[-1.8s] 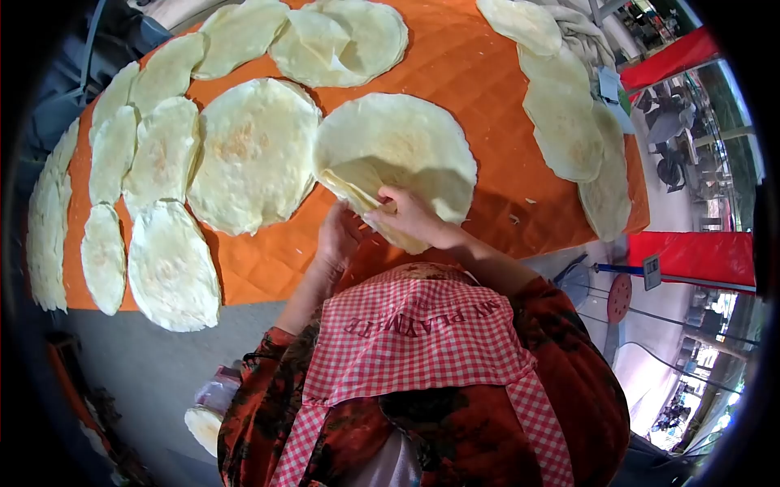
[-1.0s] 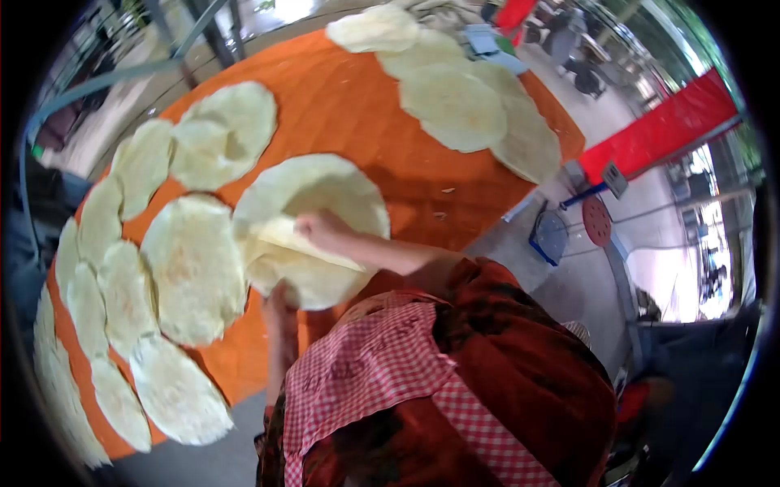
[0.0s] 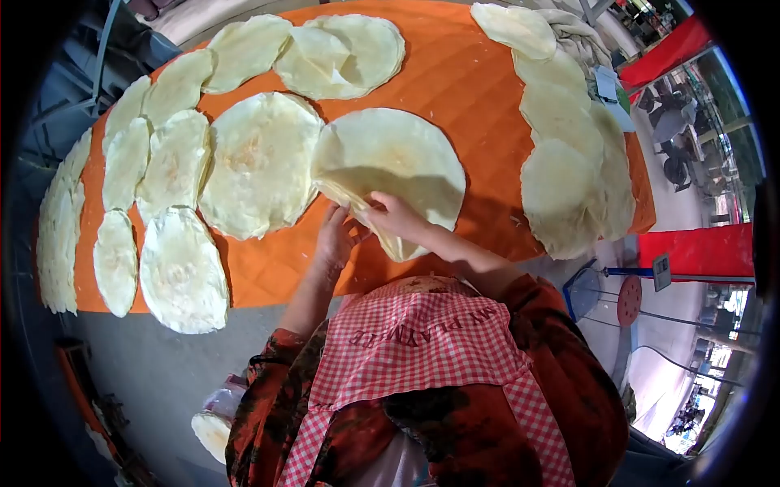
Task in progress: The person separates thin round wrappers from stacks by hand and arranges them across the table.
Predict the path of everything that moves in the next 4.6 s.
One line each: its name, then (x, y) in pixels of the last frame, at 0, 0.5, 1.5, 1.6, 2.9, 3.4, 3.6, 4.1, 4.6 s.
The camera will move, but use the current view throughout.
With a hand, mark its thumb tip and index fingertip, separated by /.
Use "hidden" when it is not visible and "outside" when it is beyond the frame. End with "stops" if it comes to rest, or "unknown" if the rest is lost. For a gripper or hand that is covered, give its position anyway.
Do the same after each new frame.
stack of thin round wrappers: (390, 170) (391, 172) (388, 176) (397, 165) (459, 24) (495, 48) stops
stack of thin round wrappers: (340, 56) (340, 56) (340, 56) (340, 56) (340, 56) (340, 56) (342, 58) outside (284, 132)
left hand: (345, 203)/(351, 195) (352, 203)/(354, 197) (343, 213)/(344, 202) (361, 193)/(358, 180) (379, 165)/(379, 161) (378, 165)/(378, 158) (379, 162)/(379, 155) (373, 167)/(370, 157) (232, 160)/(263, 140)
right hand: (366, 210)/(367, 200) (369, 206)/(370, 211) (530, 113)/(531, 115) (451, 173)/(452, 147) (502, 26)/(504, 21) (451, 63)/(452, 62) (401, 56)/(407, 59) outside (303, 179)/(289, 156)

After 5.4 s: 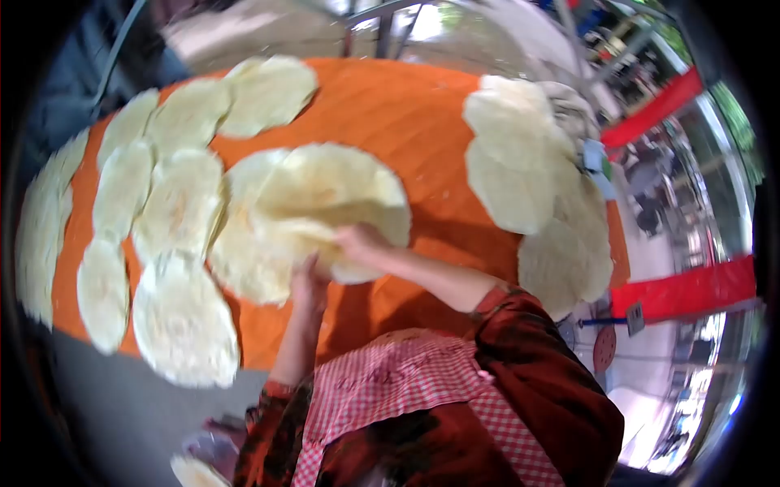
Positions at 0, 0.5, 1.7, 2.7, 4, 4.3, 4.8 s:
stack of thin round wrappers: (333, 207) (340, 214) (328, 216) (349, 225) (475, 235) (475, 235) hidden
stack of thin round wrappers: (244, 231) (244, 231) (244, 231) (244, 231) (279, 225) (276, 224) (301, 202)
thin round wrapper: (305, 235) (441, 74) (452, 89) stops
thin round wrapper: hidden hidden (317, 224) (454, 151) (447, 147) stops
left hand: (312, 253)/(313, 242) (294, 269)/(310, 253) (308, 264)/(312, 258) (319, 273)/(322, 265) (338, 331)/(333, 325) (333, 332)/(330, 328) (222, 293)/(248, 281)
right hand: (338, 239)/(335, 241) (500, 74)/(496, 72) (346, 199)/(349, 201) (502, 171)/(517, 159) (331, 243)/(337, 242) (322, 246)/(330, 233) (264, 199)/(255, 186)

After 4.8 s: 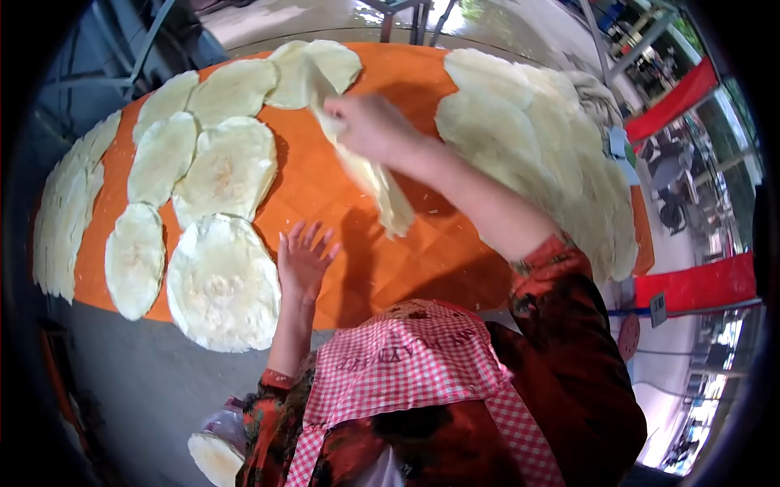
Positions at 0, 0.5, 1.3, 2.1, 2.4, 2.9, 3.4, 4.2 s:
stack of thin round wrappers: (360, 158) (348, 223) (347, 220) (320, 242) (321, 242) (342, 240) (329, 242) (342, 236)
thin round wrapper: hidden hidden hidden (507, 219) (545, 236) (534, 260) stops
left hand: (282, 233)/(308, 224) (295, 254)/(320, 241) (331, 276)/(326, 261) (281, 302)/(297, 288) (293, 304)/(306, 291) (292, 289)/(314, 278) (283, 287)/(307, 276) (312, 289)/(304, 279)
right hand: (345, 132)/(336, 121) (325, 283)/(328, 253) (338, 274)/(337, 269) (548, 253)/(550, 247) (592, 262)/(592, 251) (363, 303)/(359, 278) (327, 288)/(327, 278) (325, 285)/(335, 290)

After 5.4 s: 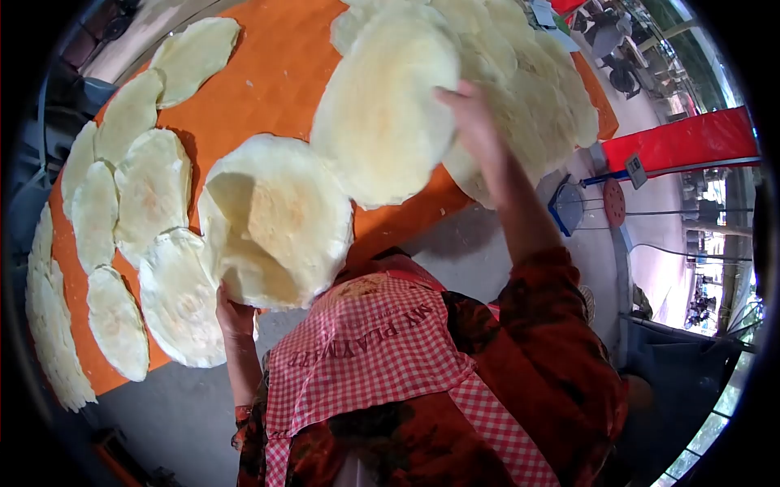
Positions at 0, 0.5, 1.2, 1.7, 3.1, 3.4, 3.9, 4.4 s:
stack of thin round wrappers: (275, 222) (259, 232) (238, 247) (240, 246) (253, 246) (251, 244) (163, 222) (182, 248)
thin round wrapper: (385, 107) (411, 174) stops
thin round wrapper: hidden hidden hidden (250, 259) (355, 78) (365, 85) stops
left hand: (219, 282)/(234, 268) (211, 282)/(231, 264) (219, 300)/(209, 273) (226, 290)/(217, 270) (208, 306)/(209, 297) (208, 300)/(212, 284) (155, 295)/(158, 272) (180, 303)/(182, 292)
right hand: (434, 92)/(429, 89) (308, 248)/(307, 225) (209, 289)/(210, 260) (231, 282)/(226, 267) (417, 35)/(411, 28) (343, 153)/(344, 154) (184, 298)/(162, 255) (202, 295)/(196, 276)

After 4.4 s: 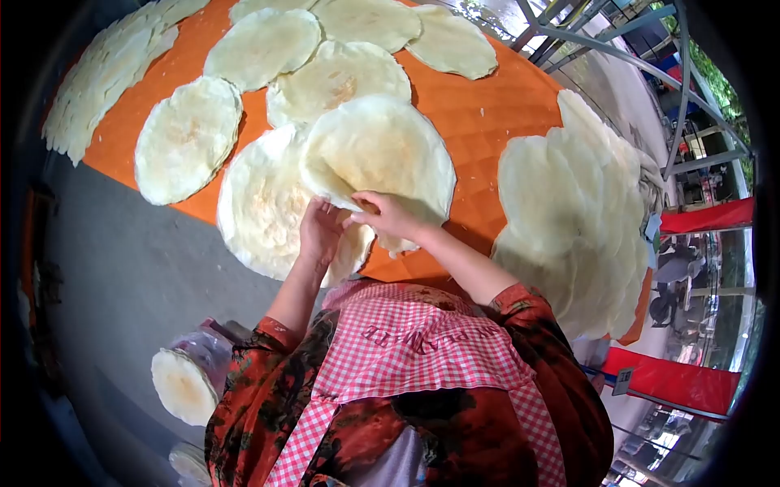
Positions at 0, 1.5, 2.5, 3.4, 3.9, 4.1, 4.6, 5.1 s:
stack of thin round wrappers: (378, 168) (345, 174) (363, 174) (358, 172) (392, 161) (432, 135) (540, 118) (540, 129)
thin round wrapper: (360, 183) (540, 200) stops
thin round wrapper: hidden (400, 157) (559, 78) (550, 96) (543, 83) stops
left hand: (321, 199)/(330, 193) (321, 192)/(323, 184) (314, 203)/(313, 190) (315, 205)/(314, 202) (363, 188)/(364, 176) (416, 106)/(416, 105) (451, 174)/(454, 169) (450, 178)/(452, 171)
right hand: (356, 218)/(355, 197) (440, 151)/(434, 148) (605, 98)/(606, 98) (552, 113)/(548, 114) (464, 130)/(458, 112) (436, 148)/(429, 120) (578, 160)/(581, 155) (482, 59)/(482, 67)

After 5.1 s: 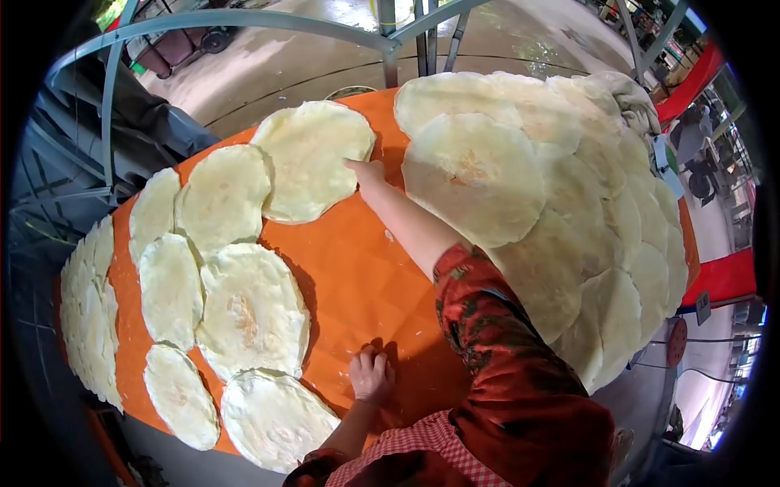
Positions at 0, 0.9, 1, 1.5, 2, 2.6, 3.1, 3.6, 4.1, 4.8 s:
stack of thin round wrappers: (312, 161) (321, 396) (322, 400) (320, 410) (324, 410) (302, 388) (300, 393) (302, 395) (283, 408) (271, 419)
thin round wrapper: hidden hidden hidden hidden (326, 419) (396, 324) (369, 172) (365, 149) stops
left hand: (387, 363)/(384, 356) (262, 423)/(286, 406) (264, 426)/(287, 410) (266, 433)/(292, 418) (312, 449)/(297, 424) (249, 427)/(246, 411) (260, 457)/(273, 441) (261, 452)/(271, 435) (250, 445)/(268, 424) (249, 460)/(266, 441)
right hand: (343, 164)/(355, 165) (316, 460)/(305, 441) (303, 454)/(294, 429) (316, 456)/(307, 425) (321, 446)/(318, 432) (426, 332)/(420, 314) (394, 114)/(396, 102) (336, 304)/(342, 304) (306, 466)/(282, 440) (293, 480)/(272, 452)

